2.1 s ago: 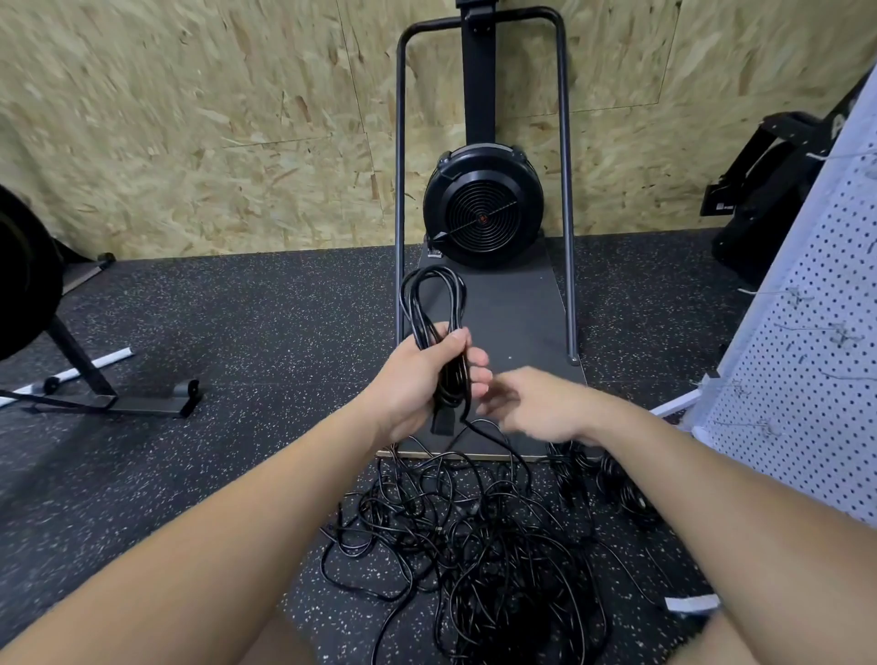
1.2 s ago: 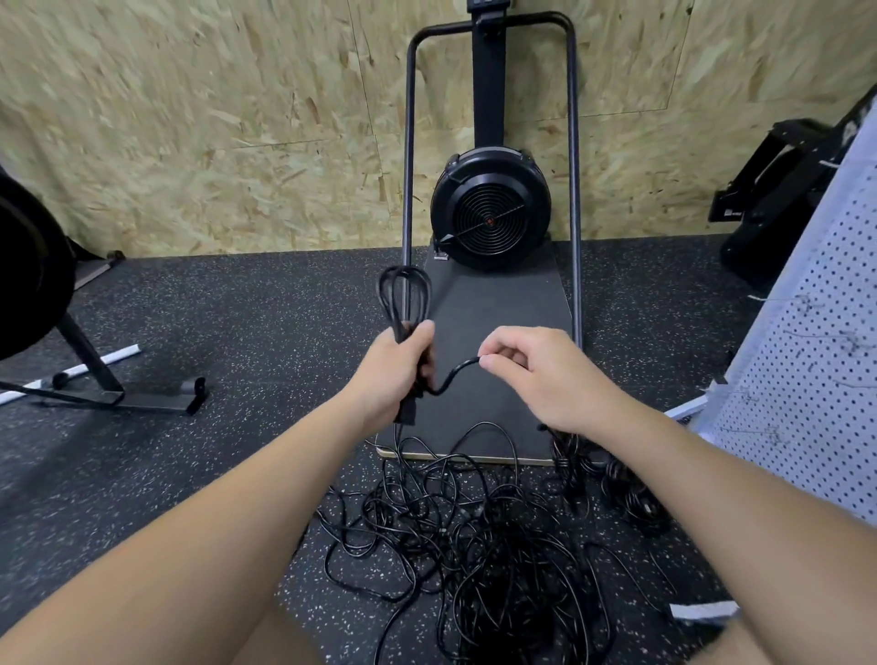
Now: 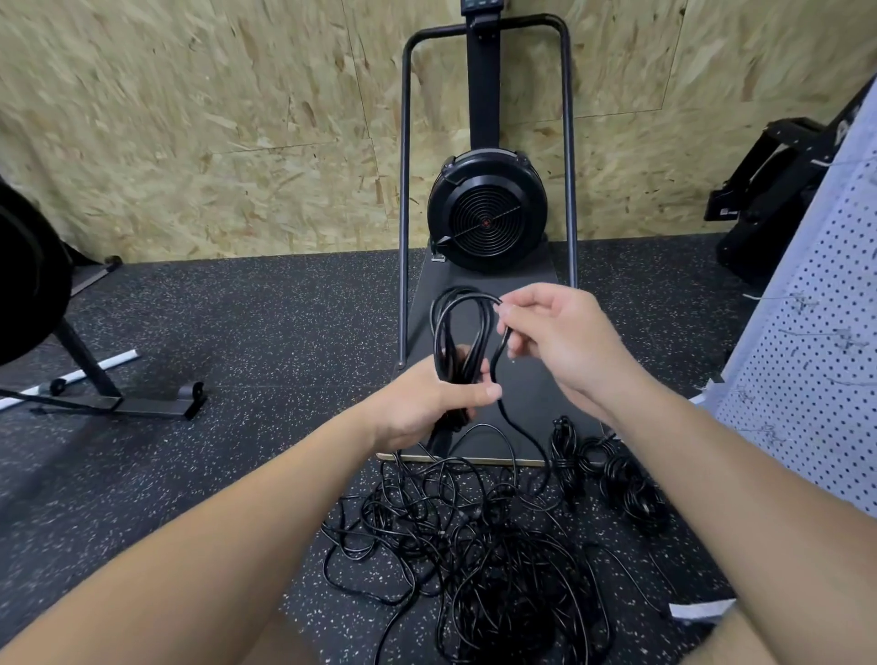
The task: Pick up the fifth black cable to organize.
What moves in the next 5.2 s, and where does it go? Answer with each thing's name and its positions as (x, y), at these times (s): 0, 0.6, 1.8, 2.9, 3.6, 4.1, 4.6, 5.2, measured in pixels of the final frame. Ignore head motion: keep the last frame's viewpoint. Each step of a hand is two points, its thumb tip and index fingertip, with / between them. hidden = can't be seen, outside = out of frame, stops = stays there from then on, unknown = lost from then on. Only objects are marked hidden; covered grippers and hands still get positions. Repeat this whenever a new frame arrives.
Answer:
black power cable: (459, 357) (475, 354) (446, 347) (480, 372) (483, 362) (422, 327) (387, 323) (465, 347)
left hand: (500, 395)/(491, 378) (508, 373)/(505, 375) (461, 319)/(468, 370) (517, 403)/(499, 409) (504, 386)/(519, 387) (454, 337)/(454, 341) (412, 337)/(417, 348) (506, 386)/(494, 387)
right hand: (506, 315)/(500, 315) (511, 307)/(521, 299) (455, 368)/(477, 374) (507, 316)/(507, 323) (519, 304)/(523, 314) (489, 464)/(482, 439) (480, 393)/(487, 395) (464, 361)/(513, 378)

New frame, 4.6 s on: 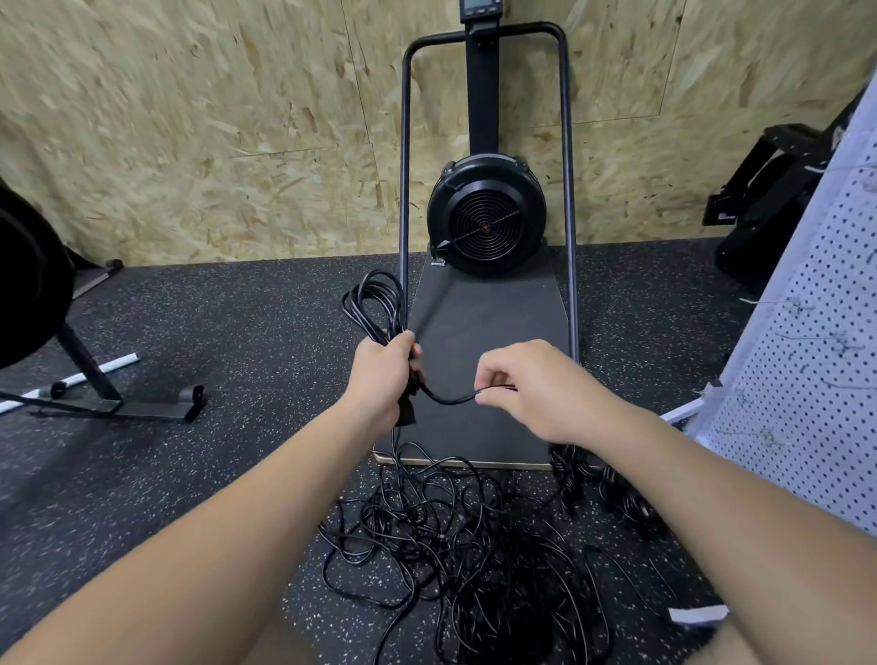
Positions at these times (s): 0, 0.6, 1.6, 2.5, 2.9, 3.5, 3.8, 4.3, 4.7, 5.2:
black power cable: (386, 326) (463, 351) (482, 369) (417, 324) (399, 321) (469, 358) (436, 340) (440, 348) (491, 362) (465, 342)
left hand: (412, 340)/(416, 351) (504, 388)/(492, 390) (519, 393)/(513, 406) (450, 329)/(448, 342) (427, 322)/(425, 346) (496, 421)/(493, 400) (466, 384)/(464, 363) (486, 386)/(474, 380) (522, 395)/(518, 399) (497, 363)/(492, 376)
right hand: (478, 396)/(486, 398) (462, 364)/(511, 381) (515, 310)/(509, 321) (491, 453)/(473, 428) (474, 389)/(485, 390) (473, 373)/(529, 379) (506, 376)/(524, 369) (515, 334)/(517, 334) (524, 312)/(519, 315) (531, 326)/(517, 330)

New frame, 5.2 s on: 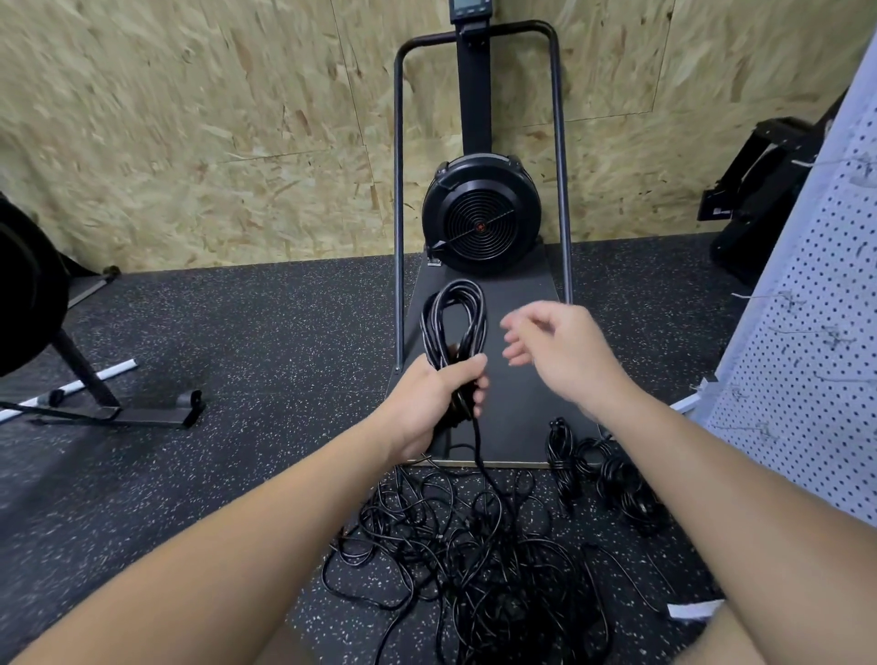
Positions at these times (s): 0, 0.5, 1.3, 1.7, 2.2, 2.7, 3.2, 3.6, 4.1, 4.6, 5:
black power cable: (455, 343) (394, 317) (454, 350) (436, 342) (422, 341) (466, 356) (468, 357) (458, 338) (394, 307) (429, 321) (463, 358)
left hand: (488, 363)/(483, 376) (431, 323)/(423, 331) (499, 387)/(493, 384) (463, 395)/(470, 365) (462, 382)/(452, 361) (508, 392)/(494, 390) (499, 395)/(497, 379) (488, 378)/(491, 370) (432, 322)/(427, 329) (455, 322)/(463, 351) (478, 412)/(490, 390)
right hand: (521, 326)/(507, 329) (459, 468)/(461, 433) (459, 352)/(481, 373) (481, 367)/(483, 395) (490, 338)/(493, 343) (502, 310)/(529, 347) (505, 301)/(530, 348) (503, 298)/(496, 327) (477, 452)/(482, 444) (470, 321)/(471, 350) (465, 341)/(477, 356)

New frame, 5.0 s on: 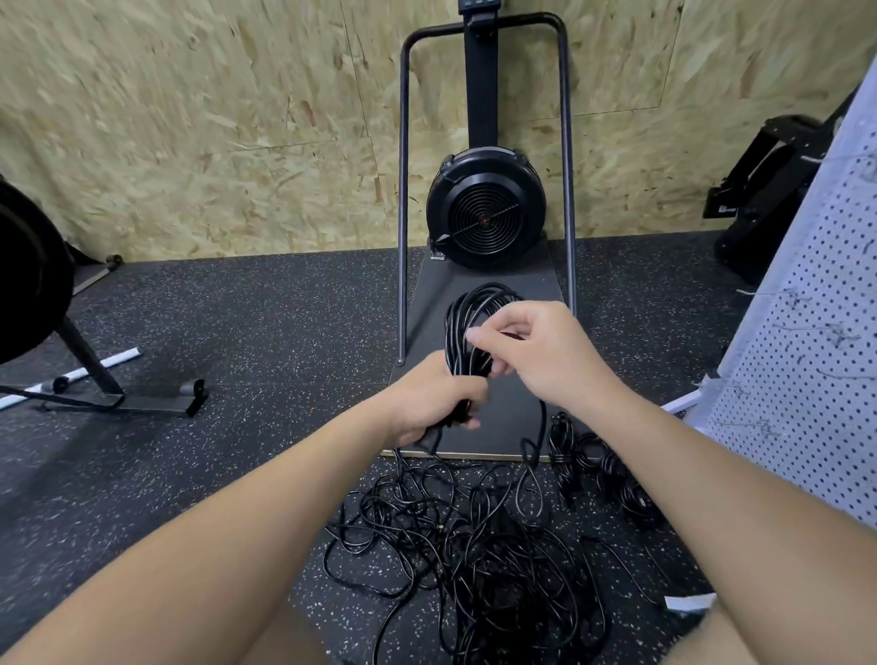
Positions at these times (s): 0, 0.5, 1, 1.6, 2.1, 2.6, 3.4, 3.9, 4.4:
black power cable: (469, 348) (432, 313) (420, 320) (462, 344) (462, 346) (432, 315) (402, 311) (409, 326) (403, 310)
left hand: (482, 403)/(494, 381) (459, 349)/(466, 332) (461, 349)/(455, 338) (502, 380)/(502, 365) (505, 381)/(508, 376) (469, 346)/(468, 352) (438, 328)/(436, 331) (448, 344)/(442, 351) (443, 322)/(451, 325)
right hand: (471, 331)/(483, 346) (491, 433)/(493, 423) (495, 336)/(484, 356) (492, 324)/(519, 360) (495, 319)/(518, 359) (485, 371)/(489, 370) (479, 391)/(494, 421) (476, 340)/(494, 369) (469, 389)/(502, 426)

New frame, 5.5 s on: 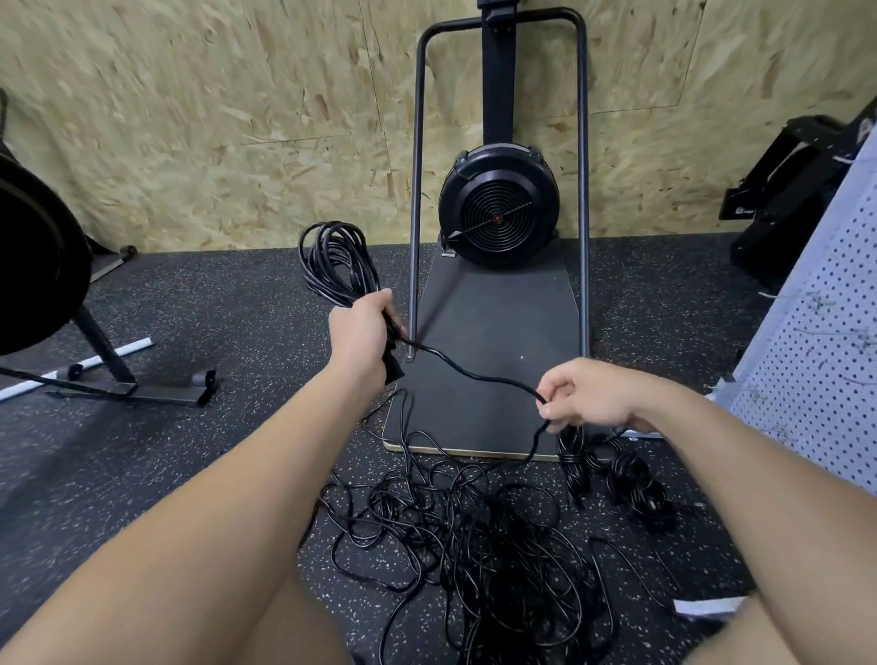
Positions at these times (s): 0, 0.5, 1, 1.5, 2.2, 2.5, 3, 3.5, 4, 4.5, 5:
black power cable: (348, 282) (486, 335) (440, 303) (388, 285) (395, 303) (418, 310) (395, 295) (490, 356) (512, 378) (525, 379) (527, 384)
left hand: (394, 312)/(394, 320) (513, 368)/(508, 370) (478, 322)/(478, 325) (432, 297)/(429, 299) (428, 324)/(425, 331) (446, 331)/(442, 334) (431, 310)/(431, 317) (525, 392)/(505, 390) (516, 415)/(518, 423) (543, 421)/(561, 408) (542, 436)/(563, 431)
right hand: (542, 412)/(545, 415) (524, 313)/(515, 329) (483, 399)/(466, 371) (484, 415)/(497, 420) (556, 265)/(550, 275) (570, 320)/(563, 287) (485, 403)/(488, 395) (490, 347)/(523, 337) (497, 355)/(513, 328) (509, 311)/(530, 324) (517, 307)/(543, 329)

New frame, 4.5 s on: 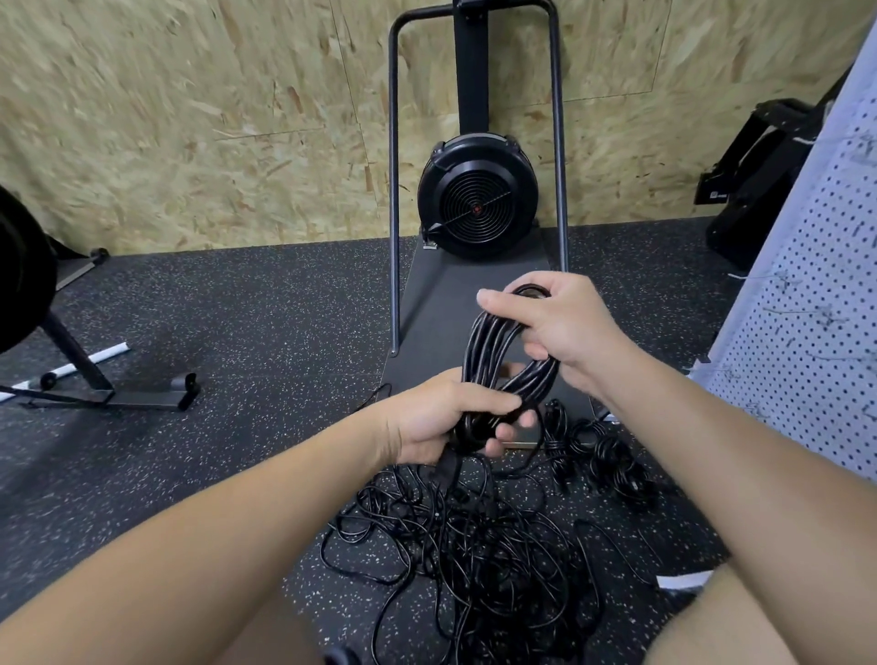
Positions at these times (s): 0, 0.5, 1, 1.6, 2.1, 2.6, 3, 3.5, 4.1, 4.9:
black power cable: (500, 367) (501, 373) (496, 360) (454, 375) (477, 378) (432, 340) (452, 418) (500, 426) (466, 335) (497, 430)
left hand: (518, 409)/(537, 395) (517, 423)/(537, 418) (513, 404)/(477, 407) (453, 416)/(426, 419) (460, 428)/(449, 411) (405, 380)/(399, 380) (430, 406)/(427, 407) (465, 441)/(442, 434) (458, 378)/(438, 359) (502, 462)/(455, 412)
right hand: (481, 300)/(504, 313) (489, 296)/(516, 318) (479, 296)/(504, 312) (503, 324)/(498, 326) (496, 360)/(501, 363) (448, 406)/(483, 420) (445, 401)/(450, 407) (482, 371)/(490, 369) (478, 395)/(481, 413) (494, 384)/(475, 384)

